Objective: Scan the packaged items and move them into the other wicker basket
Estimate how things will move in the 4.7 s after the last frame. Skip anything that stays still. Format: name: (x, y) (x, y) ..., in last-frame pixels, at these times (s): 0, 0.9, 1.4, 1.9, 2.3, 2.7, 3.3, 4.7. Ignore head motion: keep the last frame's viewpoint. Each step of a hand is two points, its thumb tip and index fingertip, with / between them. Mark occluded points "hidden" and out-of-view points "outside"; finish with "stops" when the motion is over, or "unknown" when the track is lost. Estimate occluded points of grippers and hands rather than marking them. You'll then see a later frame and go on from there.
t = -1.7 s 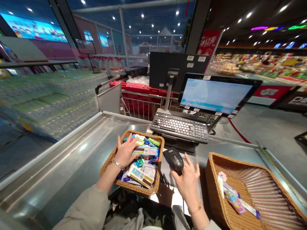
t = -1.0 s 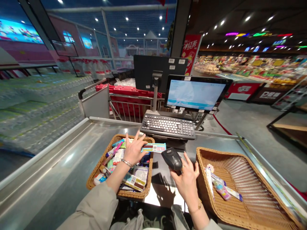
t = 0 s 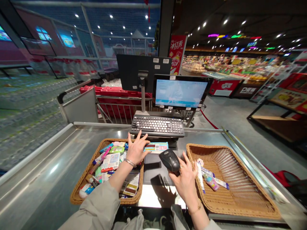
black handheld barcode scanner: (170, 160) (172, 160) (179, 160) (195, 162) (214, 166) (232, 172) (244, 177) (172, 154)
light blue and pink striped packet: (156, 148) (158, 147) (161, 148) (171, 148) (180, 151) (189, 155) (209, 167) (209, 167)
left hand: (149, 150)/(150, 144) (151, 150)/(152, 143) (155, 150)/(156, 144) (166, 151)/(167, 144) (177, 152)/(179, 146) (188, 154)/(191, 148) (206, 157)/(210, 146) (149, 155)/(150, 146)
right hand: (171, 170)/(170, 163) (173, 170)/(172, 165) (179, 169)/(179, 163) (194, 170)/(196, 164) (208, 171)/(211, 170) (224, 176)/(225, 178) (238, 181)/(238, 181) (171, 162)/(172, 160)

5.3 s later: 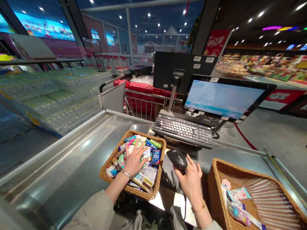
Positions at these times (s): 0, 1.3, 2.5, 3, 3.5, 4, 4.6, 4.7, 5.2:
black handheld barcode scanner: (177, 159) (168, 159) (169, 160) (172, 161) (176, 164) (181, 167) (184, 168) stops
white and red chocolate box: (133, 150) (133, 150) (144, 146) (151, 146) (158, 145) (164, 145) (168, 145) stops
left hand: (145, 157)/(148, 148) (129, 162)/(132, 145) (143, 154)/(143, 140) (150, 152)/(149, 138) (157, 153)/(156, 138) (163, 152)/(162, 138) (168, 152)/(166, 137) stops
right hand: (176, 168)/(177, 165) (167, 168)/(167, 163) (168, 169)/(168, 164) (172, 171)/(172, 166) (177, 174)/(176, 168) (182, 177)/(180, 171) (185, 178)/(184, 172) (185, 178)/(184, 172) (187, 177)/(187, 171)

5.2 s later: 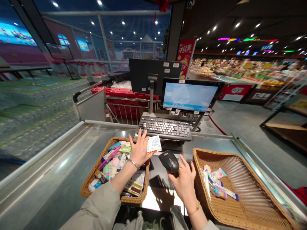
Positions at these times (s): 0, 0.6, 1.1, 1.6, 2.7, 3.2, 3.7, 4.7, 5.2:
black handheld barcode scanner: (169, 162) (184, 162) (205, 165) (227, 170) (231, 173) (184, 160) (165, 161) (151, 169) (152, 168)
white and red chocolate box: (153, 144) (165, 144) (177, 146) (189, 151) (211, 188) stops
yellow and brown flat box: (133, 188) (133, 188) (133, 188) (133, 188) (133, 188) (133, 188) (133, 188) (133, 188) (129, 180)
left hand: (154, 151)/(150, 138) (165, 151)/(163, 137) (177, 153)/(175, 138) (191, 158)/(190, 142) (192, 161)/(194, 147) (157, 161)/(157, 147) (133, 168)/(134, 155) (124, 193)/(128, 177) (123, 184)/(125, 173)
right hand: (171, 171)/(170, 166) (185, 172)/(185, 167) (203, 171)/(206, 166) (222, 174)/(230, 170) (226, 178)/(228, 176) (184, 168)/(184, 163) (166, 169)/(165, 164) (152, 178)/(151, 172) (154, 178)/(152, 170)

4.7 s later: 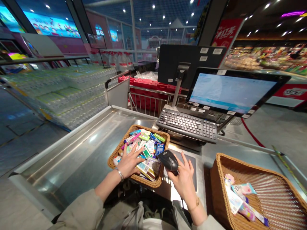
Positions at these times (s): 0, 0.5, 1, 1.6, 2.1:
black handheld barcode scanner: (168, 160) (170, 160) (174, 159) stops
yellow and brown flat box: (146, 170) (148, 165) (154, 152) (162, 147) (164, 146)
left hand: (141, 174)/(145, 161) (141, 166)/(144, 157) (147, 155)/(150, 147) (153, 148)/(157, 141) (155, 148)/(158, 141)
right hand: (169, 169)/(168, 163) (171, 169)/(170, 162) (176, 169)/(174, 162) (178, 171)/(176, 165) (179, 172)/(177, 164)

